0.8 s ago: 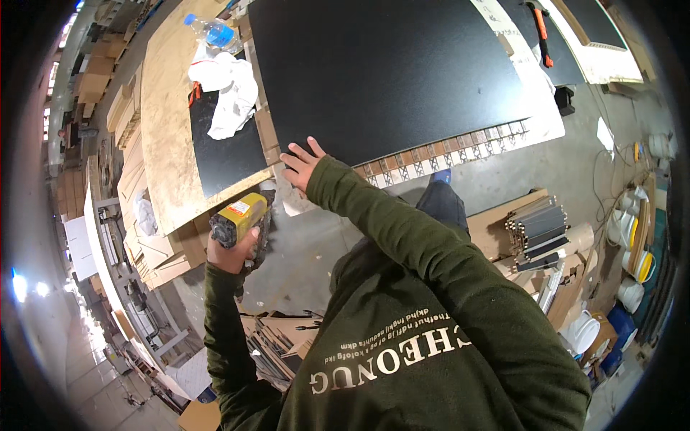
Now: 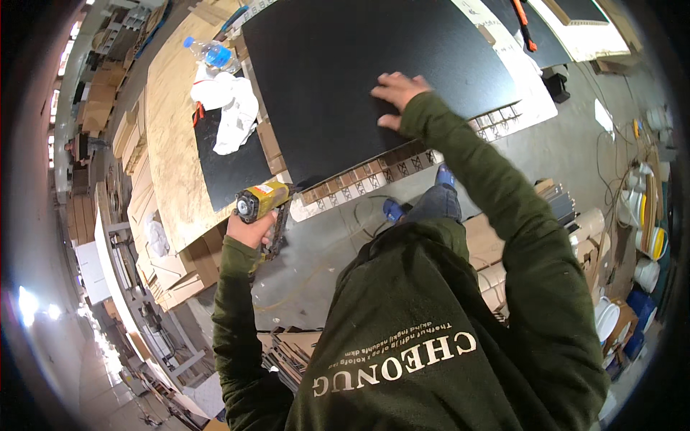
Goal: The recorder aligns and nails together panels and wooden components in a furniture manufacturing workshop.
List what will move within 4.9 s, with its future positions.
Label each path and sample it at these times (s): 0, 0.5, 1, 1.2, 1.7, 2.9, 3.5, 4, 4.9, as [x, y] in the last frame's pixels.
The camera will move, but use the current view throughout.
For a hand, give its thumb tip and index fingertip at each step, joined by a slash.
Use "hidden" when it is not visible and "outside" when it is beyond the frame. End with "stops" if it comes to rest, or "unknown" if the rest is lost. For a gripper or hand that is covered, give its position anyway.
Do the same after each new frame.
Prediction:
yellow and black nail gun: [266, 204] [263, 192] [273, 190] [276, 188] [262, 189] [262, 190] [262, 188] [263, 188] [271, 185]
left hand: [276, 214]/[270, 210] [271, 204]/[267, 202] [283, 201]/[276, 206] [284, 200]/[277, 206] [269, 201]/[266, 196] [269, 202]/[264, 197] [268, 201]/[265, 194] [268, 201]/[264, 193] [278, 199]/[274, 189]
right hand: [387, 119]/[379, 91] [481, 80]/[494, 56] [496, 87]/[498, 78] [500, 87]/[503, 81] [492, 78]/[500, 75] stops

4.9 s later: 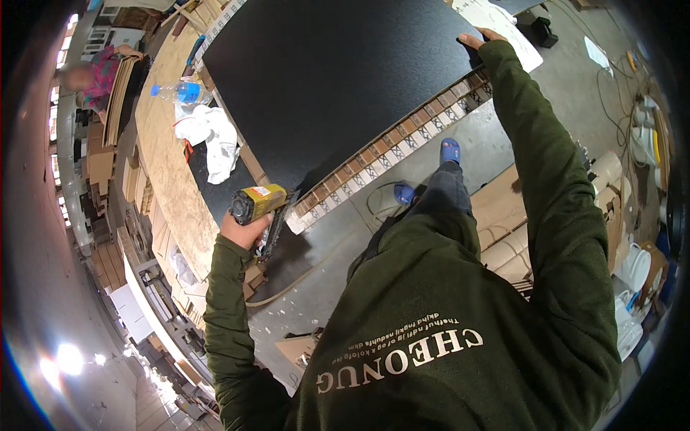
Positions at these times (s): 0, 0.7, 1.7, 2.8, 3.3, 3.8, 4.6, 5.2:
yellow and black nail gun: [261, 206] [269, 199] [277, 187] [276, 185] [279, 184] [289, 174] [285, 172] [294, 165]
left hand: [270, 218]/[266, 208] [277, 212]/[271, 198] [286, 201]/[280, 187] [284, 198]/[278, 185] [286, 197]/[280, 181] [297, 189]/[291, 174] [294, 188]/[288, 170] [303, 183]/[297, 163]

